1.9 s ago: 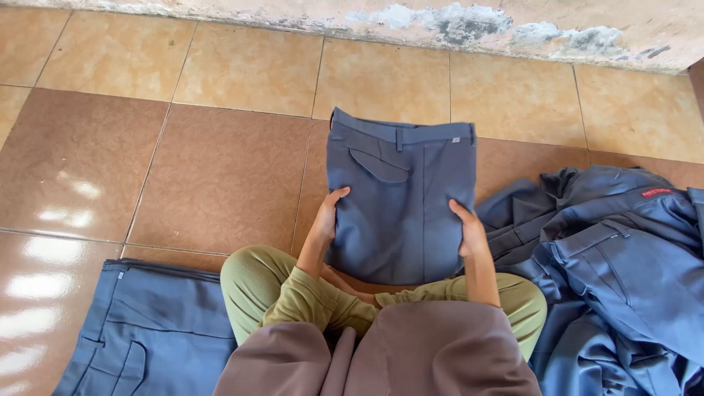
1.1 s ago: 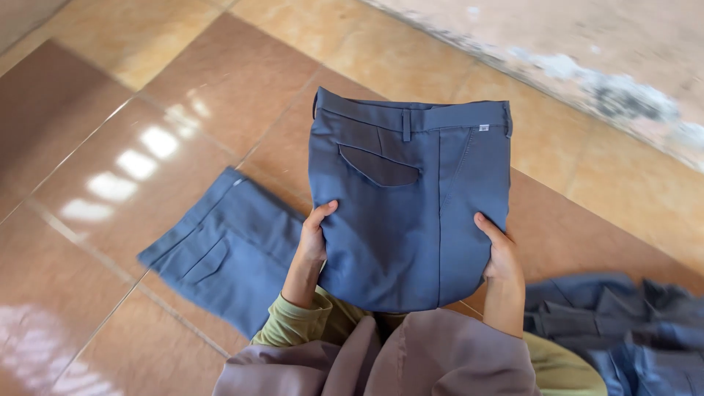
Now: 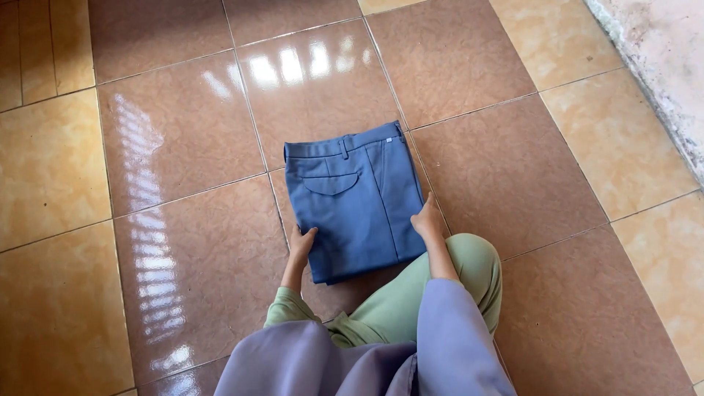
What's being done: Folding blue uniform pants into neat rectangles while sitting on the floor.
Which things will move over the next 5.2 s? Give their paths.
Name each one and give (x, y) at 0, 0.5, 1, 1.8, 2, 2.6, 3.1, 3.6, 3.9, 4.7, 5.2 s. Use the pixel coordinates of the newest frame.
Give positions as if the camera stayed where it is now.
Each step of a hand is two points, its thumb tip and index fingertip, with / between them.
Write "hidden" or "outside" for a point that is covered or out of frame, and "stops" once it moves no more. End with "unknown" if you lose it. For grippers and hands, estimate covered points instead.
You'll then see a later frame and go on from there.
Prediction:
left hand: (318, 228)/(303, 223) (321, 229)/(308, 224) (366, 229)/(341, 200) (366, 227)/(342, 199) (372, 220)/(349, 196) (479, 223)/(465, 176) (659, 358)/(677, 297) outside outside outside outside
right hand: (419, 219)/(433, 195) (421, 213)/(437, 190) (380, 211)/(387, 189) (382, 215)/(390, 189) (384, 216)/(392, 191) (514, 234)/(553, 207) outside outside outside outside outside

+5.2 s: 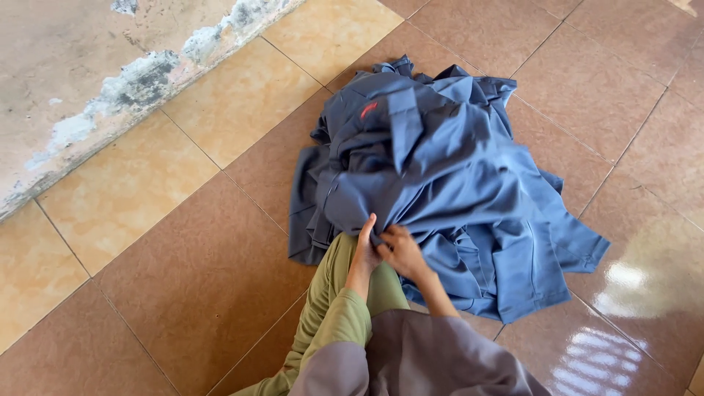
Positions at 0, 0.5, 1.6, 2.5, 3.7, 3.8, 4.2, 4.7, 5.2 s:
blue uniform pants with red label: (431, 171) (419, 191) (386, 206) (234, 228) (224, 285) (229, 281) (241, 291) (249, 282) (215, 301)
left hand: (368, 215)/(381, 215) (348, 221)/(365, 213) (376, 233)/(379, 235) (250, 274)/(230, 274) (239, 333)/(237, 314) (243, 327)/(240, 327) (217, 323)/(189, 337) (166, 334)/(156, 340) (110, 344)/(123, 350)
right hand: (379, 249)/(377, 244) (454, 232)/(483, 169) (439, 209)/(452, 188) (294, 221)/(291, 222) (193, 316)/(180, 292) (193, 313)/(179, 280) (249, 305)/(237, 292) (253, 271)/(257, 261) (178, 267)/(181, 266)

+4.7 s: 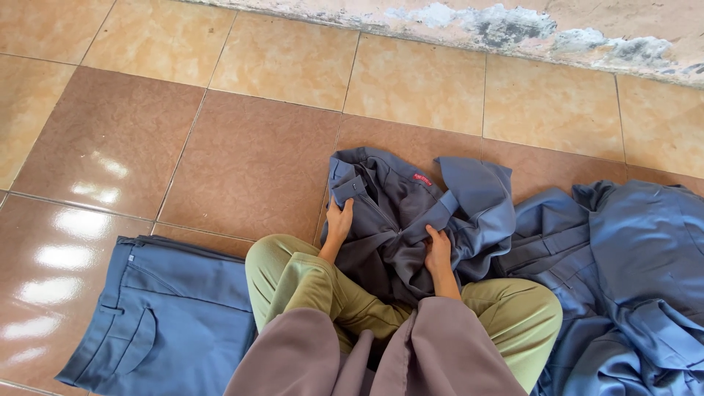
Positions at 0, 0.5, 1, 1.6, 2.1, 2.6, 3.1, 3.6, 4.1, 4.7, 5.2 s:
blue uniform pants with red label: (412, 225) (411, 218) (398, 212) (377, 191) (377, 194) (373, 199) (370, 196) (369, 195) (421, 159) (419, 194) (413, 189)
left hand: (351, 196)/(335, 190) (354, 172)/(351, 183) (378, 143)/(361, 133) (286, 100)/(257, 81) (281, 105)/(265, 90) (287, 106)/(279, 93) (268, 103)/(259, 94) (272, 101)/(269, 91) (269, 116)/(266, 101) (335, 197)/(313, 176) (364, 217)/(367, 201)
right hand: (427, 224)/(432, 219) (434, 176)/(434, 177) (384, 190)/(378, 156) (401, 240)/(400, 231) (406, 242)/(402, 217) (410, 245)/(408, 242) (414, 259)/(407, 256) (363, 266)/(376, 254) (554, 179)/(558, 161) (451, 253)/(454, 247) (446, 227)/(448, 234)

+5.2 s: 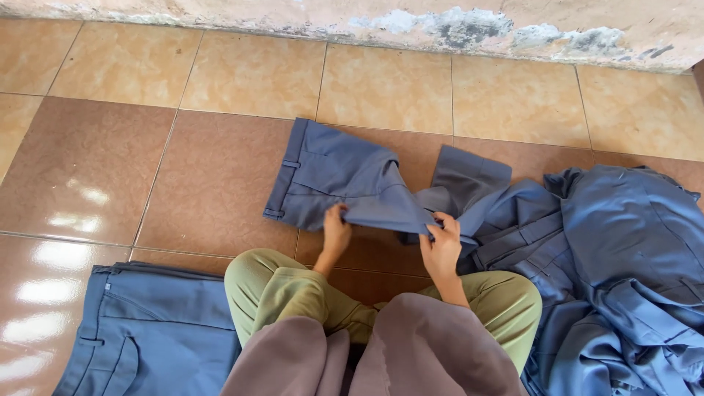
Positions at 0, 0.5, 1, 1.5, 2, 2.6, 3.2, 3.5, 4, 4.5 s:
blue uniform pants with red label: (391, 192) (336, 178) (316, 175) (374, 181) (365, 180) (360, 188) (314, 187) (316, 188) (313, 187) (340, 194)
left hand: (346, 225)/(347, 208) (326, 136)/(335, 121) (232, 99)/(235, 85) (257, 128)/(240, 122) (255, 217)/(250, 214) (318, 225)/(313, 203) (317, 236)/(312, 211) (326, 242)/(320, 215) (323, 237)/(321, 224) (347, 238)/(349, 237)
right hand: (423, 227)/(426, 233) (410, 225)/(418, 227) (443, 230)/(446, 223) (528, 193)/(525, 196) (484, 237)/(482, 233) (465, 245)/(477, 229) (472, 238)/(491, 227) (480, 228)/(486, 231) (481, 225)/(485, 235) (522, 231)/(524, 241)

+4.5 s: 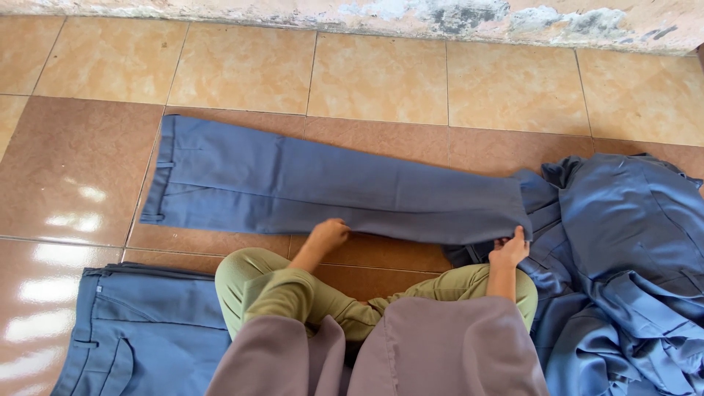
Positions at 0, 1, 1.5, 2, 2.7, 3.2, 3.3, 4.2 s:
blue uniform pants with red label: (336, 189) (306, 188) (288, 189) (293, 188) (311, 187) (413, 207) (414, 208) (357, 201)
left hand: (344, 233)/(347, 232) (350, 217)/(344, 212) (301, 201)/(277, 190) (309, 213)/(295, 198) (324, 217)/(315, 196) (343, 224)/(329, 204) (347, 232)/(333, 206) (330, 205)/(325, 201)
right hand: (522, 222)/(524, 232) (352, 238)/(348, 226) (398, 227)/(408, 217) (400, 232)/(403, 231) (423, 225)/(431, 225) (537, 212)/(544, 216) (520, 215)/(529, 214) (334, 242)/(337, 222)

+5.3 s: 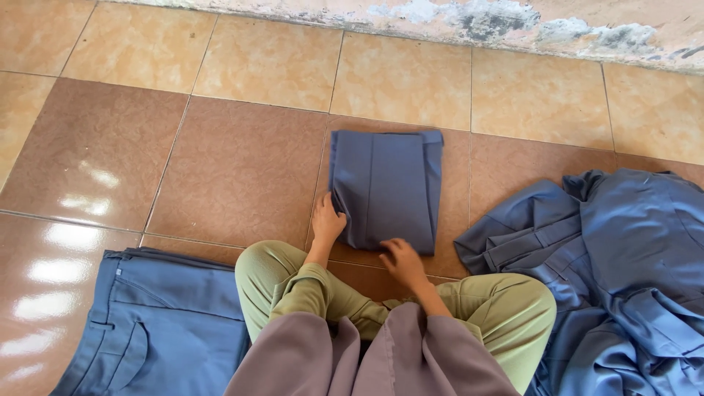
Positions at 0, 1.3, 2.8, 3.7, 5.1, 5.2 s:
blue uniform pants with red label: (385, 191) (391, 197) (391, 194) (431, 192) (398, 205) (397, 207)
left hand: (339, 216)/(328, 193) (346, 225)/(334, 218) (347, 222)/(333, 217) (420, 258)/(422, 214) (351, 218)/(339, 207) (350, 216)/(339, 208)
right hand: (380, 257)/(380, 243) (414, 243)/(433, 237) (418, 228)/(424, 244) (452, 206)/(468, 175) (445, 235)/(459, 227) (444, 235)/(458, 228)

